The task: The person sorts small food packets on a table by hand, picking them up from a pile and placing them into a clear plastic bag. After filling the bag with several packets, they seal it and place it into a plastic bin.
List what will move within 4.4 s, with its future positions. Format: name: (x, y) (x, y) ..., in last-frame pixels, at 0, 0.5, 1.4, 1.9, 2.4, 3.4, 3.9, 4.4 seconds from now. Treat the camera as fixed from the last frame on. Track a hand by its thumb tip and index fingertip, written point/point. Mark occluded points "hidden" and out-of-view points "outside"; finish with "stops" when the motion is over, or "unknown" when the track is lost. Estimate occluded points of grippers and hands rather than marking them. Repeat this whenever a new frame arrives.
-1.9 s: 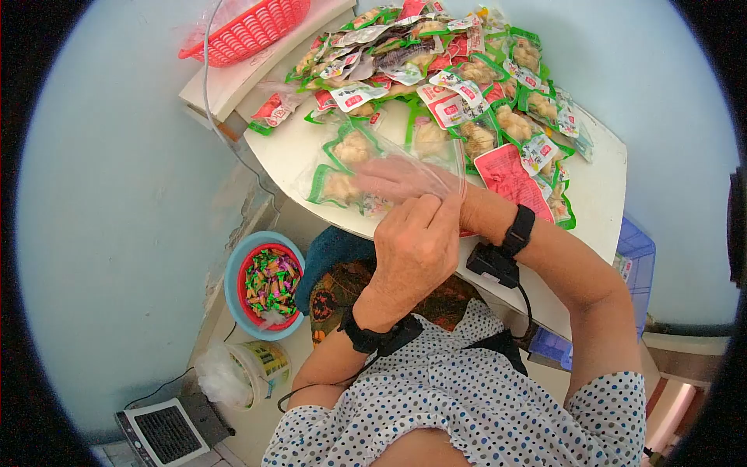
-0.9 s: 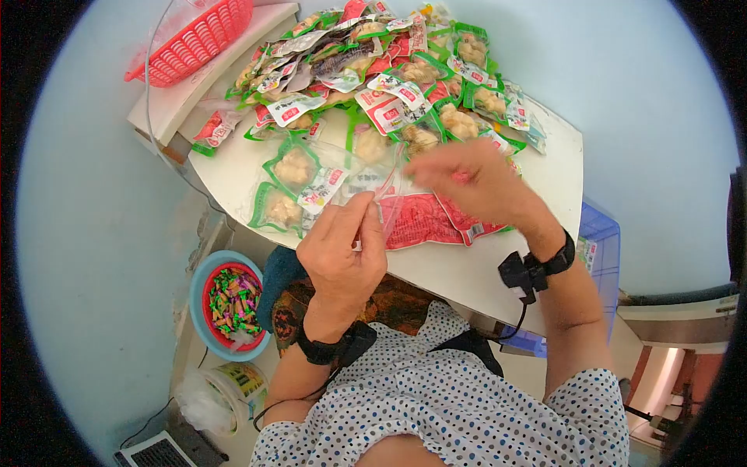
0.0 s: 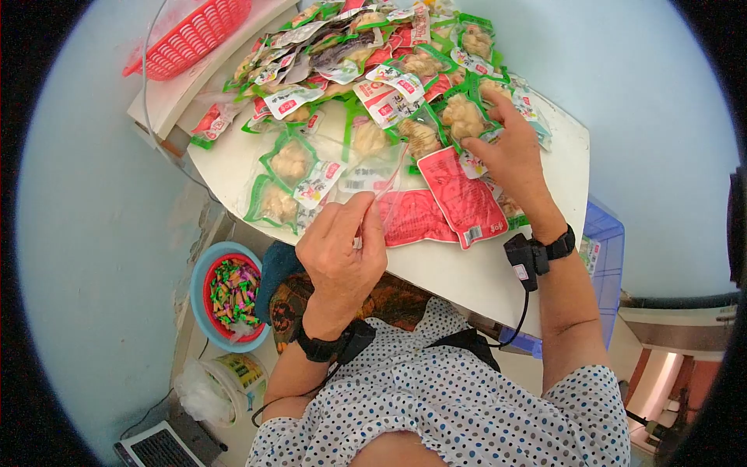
clear zip plastic bag: (327, 183) (326, 184) (304, 184) (292, 193) (288, 194) (284, 198) (291, 196) (292, 198)
green-edged snack packet: (465, 123) (462, 120) (473, 106) (411, 215) (325, 206) (278, 196) (265, 210) (250, 213)
green-edged snack packet: (301, 170) (300, 171) (284, 174) (275, 182) (265, 185) (249, 175) (260, 180) (268, 175)
left hand: (368, 205)/(368, 197) (367, 207)/(366, 198) (365, 209)/(362, 200) (363, 208)/(356, 201) (368, 212)/(360, 201) (370, 224)/(360, 210) (371, 229)/(363, 214) (364, 221)/(356, 211)
right hand: (467, 139)/(482, 97) (479, 132)/(484, 106) (500, 114)/(497, 97) (429, 196)/(412, 175) (389, 206)/(371, 184) (343, 198)/(329, 174) (324, 217)/(312, 189) (395, 193)/(384, 188)

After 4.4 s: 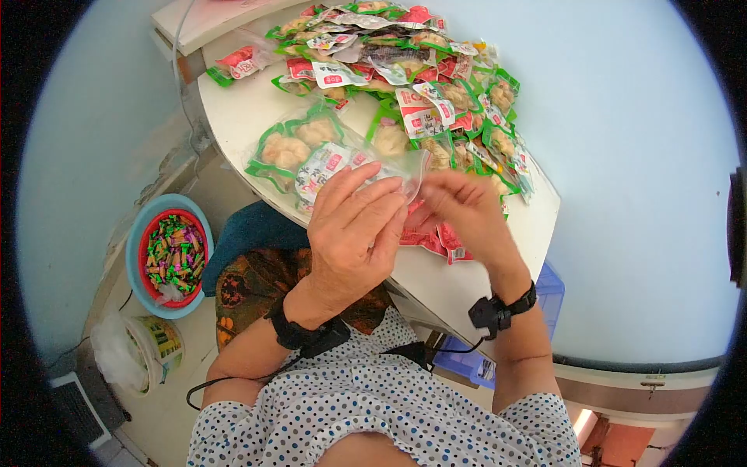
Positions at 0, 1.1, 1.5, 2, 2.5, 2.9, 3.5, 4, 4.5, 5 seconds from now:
green-edged snack packet: (300, 161) (305, 159) (305, 159) (305, 161) (301, 160) (301, 161) (296, 161) (279, 159) (281, 162) (286, 161)
green-edged snack packet: (437, 153) (422, 151) (433, 157) (464, 184) (473, 181) (461, 230) (415, 227) (349, 157) (334, 138) (329, 139)
green-edged snack packet: (320, 132) (328, 132) (326, 131) (326, 133) (320, 132) (319, 134) (310, 132) (297, 125) hidden hidden
left hand: (397, 210)/(398, 198) (400, 209)/(403, 195) (397, 208)/(401, 196) (396, 207)/(397, 197) (398, 212)/(399, 200) (399, 208)/(397, 196) (405, 213)/(403, 199) (405, 217)/(407, 203) (404, 227)/(406, 211) (400, 232)/(406, 216)
right hand: (425, 195)/(410, 189) (443, 176)/(441, 144) (455, 161)/(448, 144) (482, 191)/(473, 174) (491, 191)/(489, 175) (491, 229)/(487, 209) (431, 207)/(418, 177) (401, 185)/(382, 174) (364, 169)/(356, 175) (362, 179)/(351, 192)

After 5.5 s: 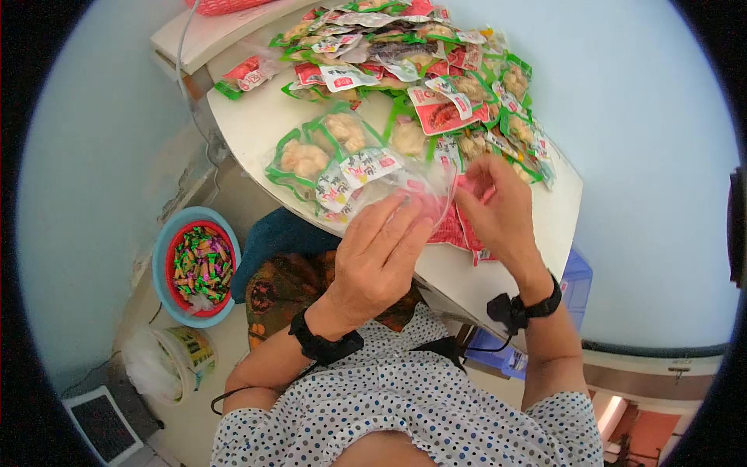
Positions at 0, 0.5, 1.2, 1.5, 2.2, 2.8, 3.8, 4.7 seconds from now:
clear zip plastic bag: (360, 170) (368, 179) (387, 178) (388, 156) (408, 120) (451, 116) (485, 114) (441, 105)
green-edged snack packet: (314, 170) (322, 172) (345, 174) (356, 177) (394, 185) (430, 173) (467, 157) (431, 158)
green-edged snack packet: (356, 145) (362, 144) (388, 148) (400, 151) (438, 159) (468, 156) (498, 139) (470, 134)
left hand: (408, 238)/(423, 221) (364, 257)/(364, 222) (338, 234)/(342, 221) (277, 166)/(291, 153) (248, 69)/(270, 66) (461, 80)/(458, 40) (468, 86)/(468, 67) (302, 73)/(277, 73)
right hand: (455, 193)/(465, 169) (451, 170)/(441, 153) (460, 184)/(446, 164) (468, 154)/(463, 147) (503, 72)/(488, 83) (503, 68)/(489, 78) (501, 86)/(486, 81) (503, 71)/(481, 72)

